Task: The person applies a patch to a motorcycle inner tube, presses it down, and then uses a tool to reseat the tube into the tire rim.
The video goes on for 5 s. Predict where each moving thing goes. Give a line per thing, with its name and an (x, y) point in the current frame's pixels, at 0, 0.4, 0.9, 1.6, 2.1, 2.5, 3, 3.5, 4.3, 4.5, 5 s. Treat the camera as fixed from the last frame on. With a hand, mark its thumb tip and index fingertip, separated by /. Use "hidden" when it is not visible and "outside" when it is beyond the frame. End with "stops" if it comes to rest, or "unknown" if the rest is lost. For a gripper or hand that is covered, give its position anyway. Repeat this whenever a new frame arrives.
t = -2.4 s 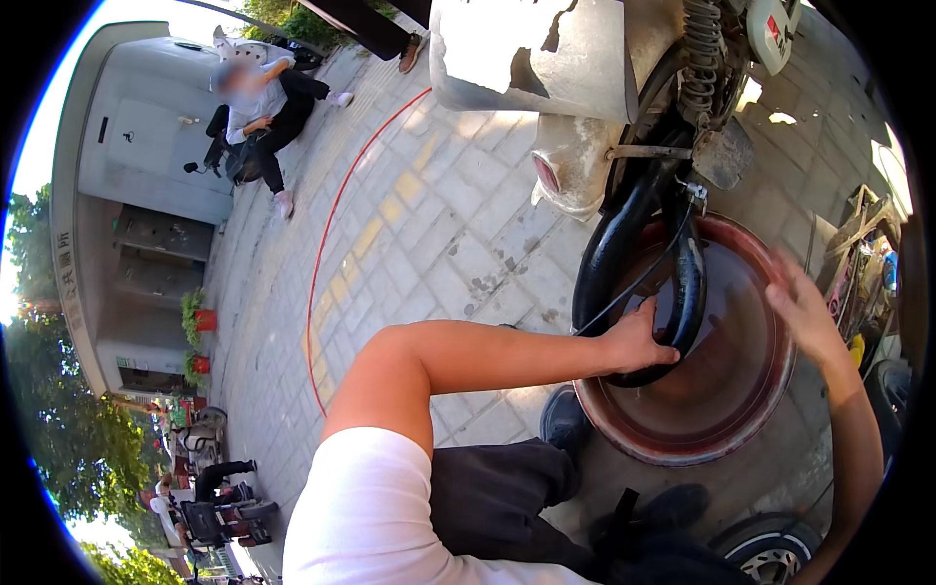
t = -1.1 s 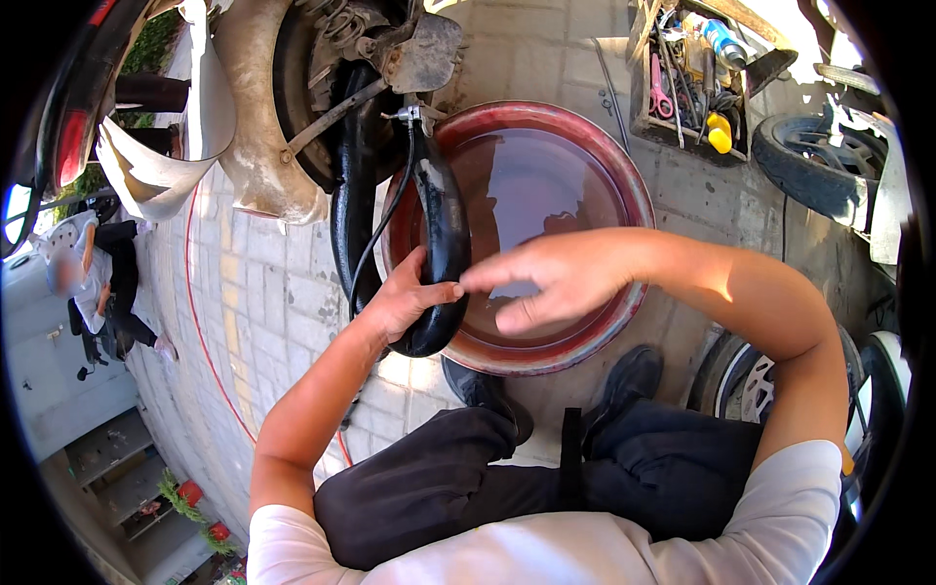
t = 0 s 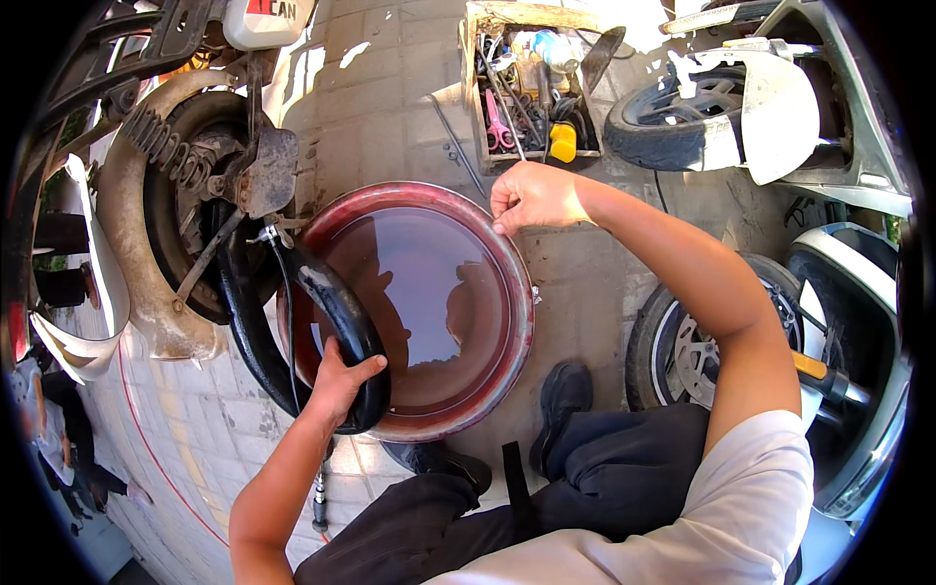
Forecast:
black rubber inner tube: (348, 319) (356, 306) (341, 292) stops
silver foil sheet of tire patches: hidden hidden hidden (489, 72) (409, 165) (368, 343) (376, 361) (365, 358) (369, 358) (373, 371) (373, 372)
left hand: (384, 357)/(360, 337) (374, 350)/(350, 325) (296, 529)/(288, 522) (297, 529)/(302, 525) (269, 485)/(272, 483) (343, 380)/(295, 329) (361, 383)/(345, 375) (334, 379)/(319, 377) (333, 368)/(318, 339) (351, 373)/(342, 345) (366, 368)/(359, 362)
right hand: (498, 230)/(506, 223) (537, 78)/(536, 86) (509, 69)/(506, 66) (500, 70)/(496, 70) (433, 176)/(419, 159) (394, 346)/(374, 327) (391, 360)/(376, 344) (400, 393)/(350, 352) (371, 354)/(368, 346) (380, 370)/(374, 361) (383, 358)/(377, 348)

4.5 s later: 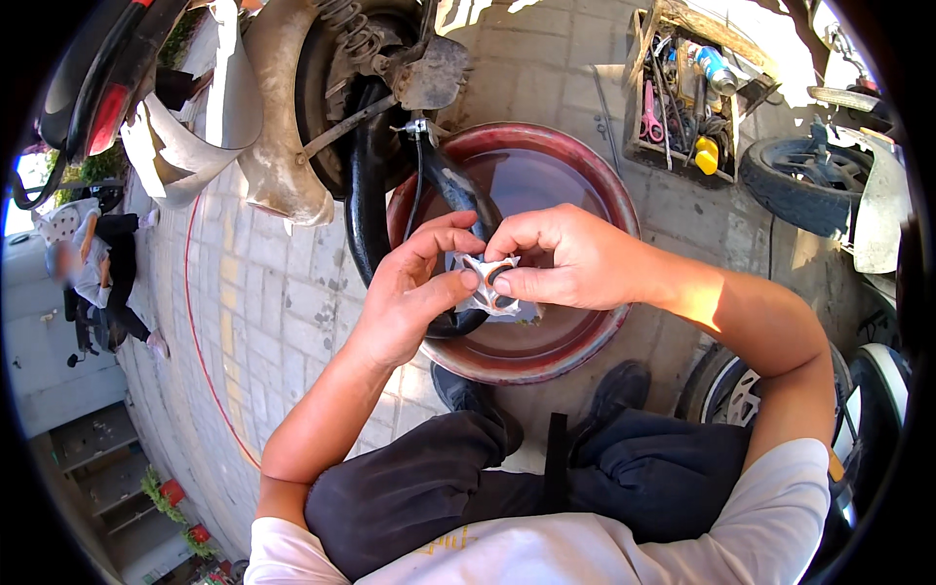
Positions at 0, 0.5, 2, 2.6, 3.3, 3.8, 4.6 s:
silver foil sheet of tire patches: (493, 284) (488, 286) (451, 253) (432, 240) (694, 75) hidden hidden
round orange and black tire patch: hidden hidden (490, 238) (488, 275) (551, 199) (583, 160) (530, 190)
left hand: (470, 277)/(469, 249) (481, 281)/(475, 273) (480, 278)/(477, 249) (457, 254)/(456, 228) (469, 280)/(477, 263) (256, 364)/(268, 358) (455, 268)/(452, 232)
right hand: (503, 284)/(497, 274) (508, 275)/(502, 265) (483, 252)/(479, 245) (489, 282)/(484, 275) (688, 80)/(687, 79) (576, 167)/(575, 170) (539, 192)/(524, 193)

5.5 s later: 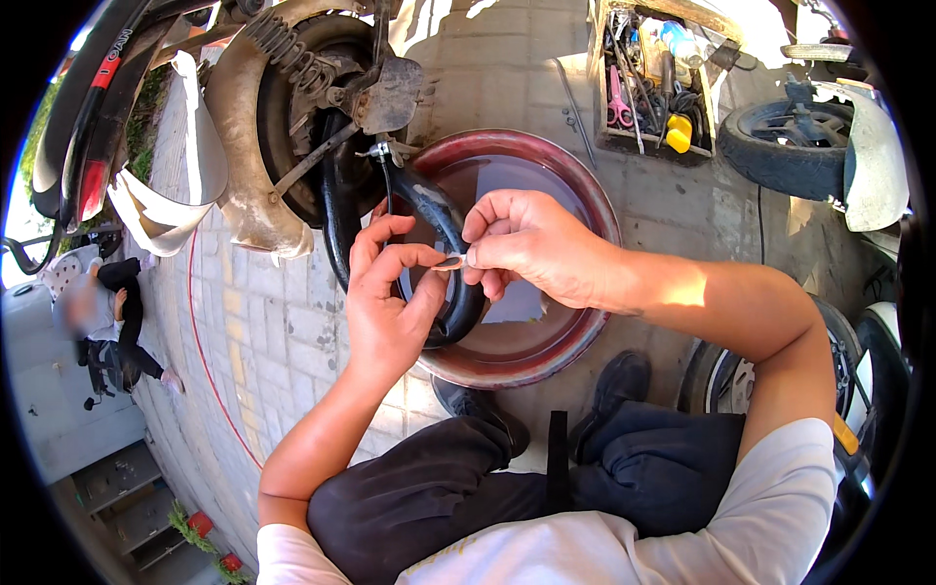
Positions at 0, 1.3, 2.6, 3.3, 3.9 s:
round orange and black tire patch: (450, 263) (426, 250) (444, 261) (463, 273) (483, 232)
small silver foil patch backing: hidden (423, 248) hidden (457, 270) (446, 275)
left hand: (434, 277)/(432, 262) (425, 253)/(429, 239) (457, 280)/(456, 272) (455, 290)/(449, 288) (430, 290)/(424, 291)
right hand: (471, 255)/(469, 244) (468, 261)/(459, 241) (468, 269)/(465, 260) (471, 261)/(475, 274) (497, 218)/(497, 230)

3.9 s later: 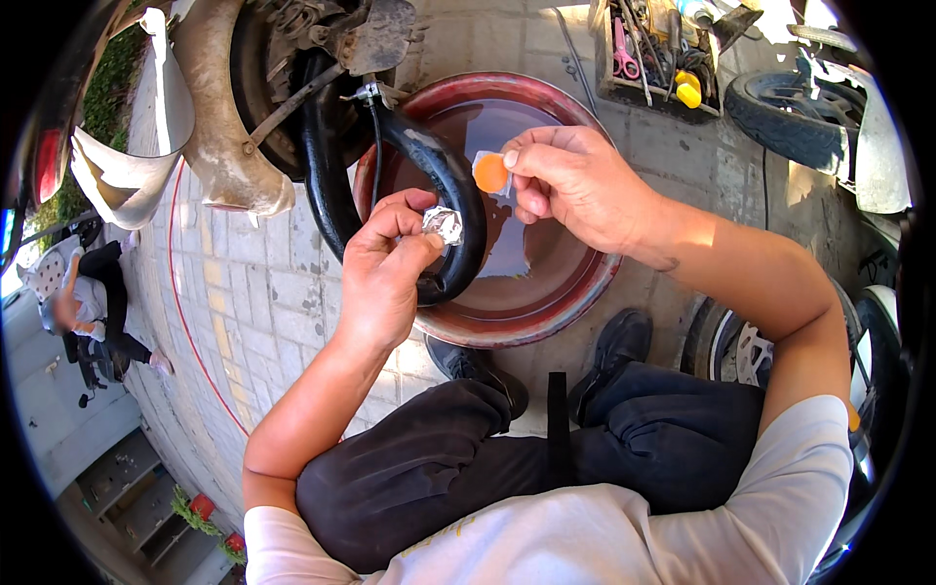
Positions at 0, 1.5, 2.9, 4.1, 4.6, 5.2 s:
black rubber inner tube: (449, 175) (455, 191) (402, 206) (410, 207) stops
round orange and black tire patch: (491, 173) hidden (400, 239) (461, 68) (439, 120) (435, 120)
small silver foil patch backing: (442, 225) (317, 267) stops
left hand: (430, 240)/(423, 241) (482, 197)/(458, 198) (437, 243)/(424, 217) (433, 242)/(424, 218) (439, 244)/(429, 220) (441, 243)/(428, 223)
right hand: (508, 157)/(506, 171) (504, 470)/(508, 442) (416, 176)/(407, 177) (439, 123)/(423, 131) (448, 114)/(437, 113) (444, 115)/(436, 123)

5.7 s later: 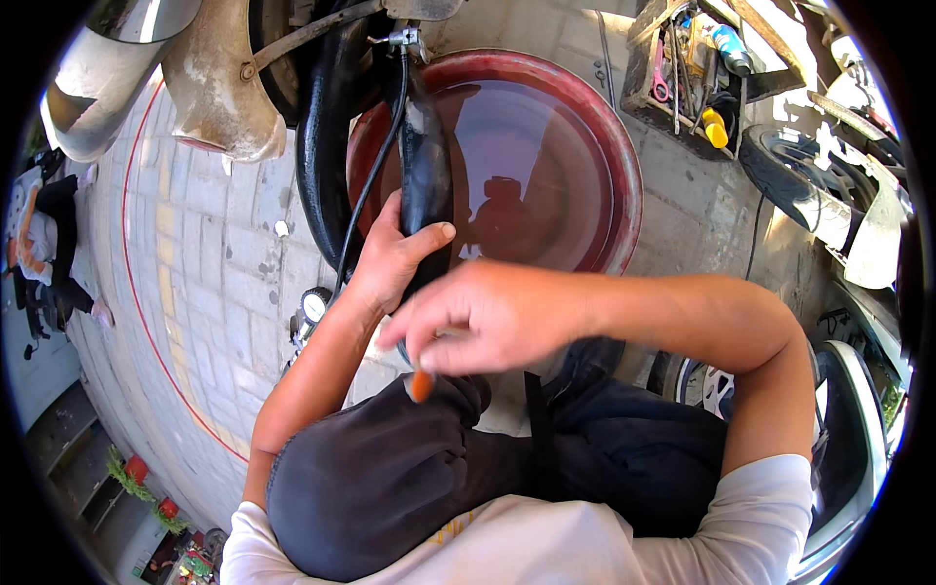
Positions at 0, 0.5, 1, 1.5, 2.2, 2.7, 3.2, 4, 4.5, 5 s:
round orange and black tire patch: (421, 385) (441, 136) (441, 138) (438, 139) (430, 151) (426, 158) (426, 160) (431, 148) (432, 149) (441, 157)
right hand: (432, 259)/(416, 252) (458, 132)/(455, 135) (458, 136)/(453, 135) (456, 138)/(451, 138) (449, 157)/(443, 153) (445, 170)/(441, 166) (445, 171)/(437, 165) (450, 149)/(447, 144) (450, 147)/(445, 143) (561, 67)/(554, 66)

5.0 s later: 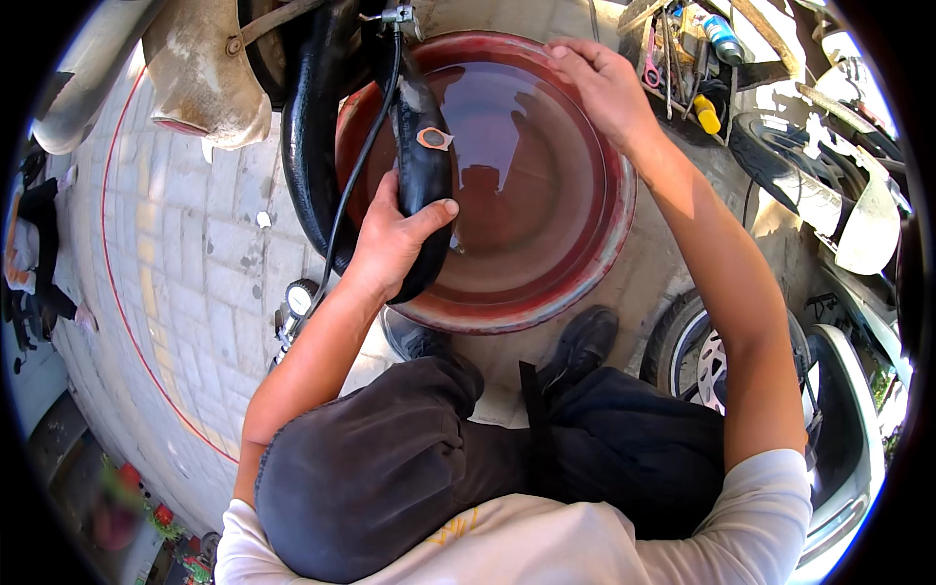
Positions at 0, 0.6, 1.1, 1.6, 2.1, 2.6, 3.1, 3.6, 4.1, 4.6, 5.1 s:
black rubber inner tube: (424, 161) (432, 158) (425, 160) (428, 159) (423, 158) (423, 159) (427, 158) (421, 161) (427, 142) (420, 162) (419, 162)
right hand: (557, 48)/(549, 47) (663, 135)/(644, 123) (579, 129)/(561, 106) (632, 134)/(614, 116) (534, 133)/(509, 107) (659, 126)/(628, 115) (393, 264)/(360, 216) (587, 119)/(541, 101) (429, 218)/(401, 175) (508, 152)/(475, 123) (638, 142)/(623, 124)

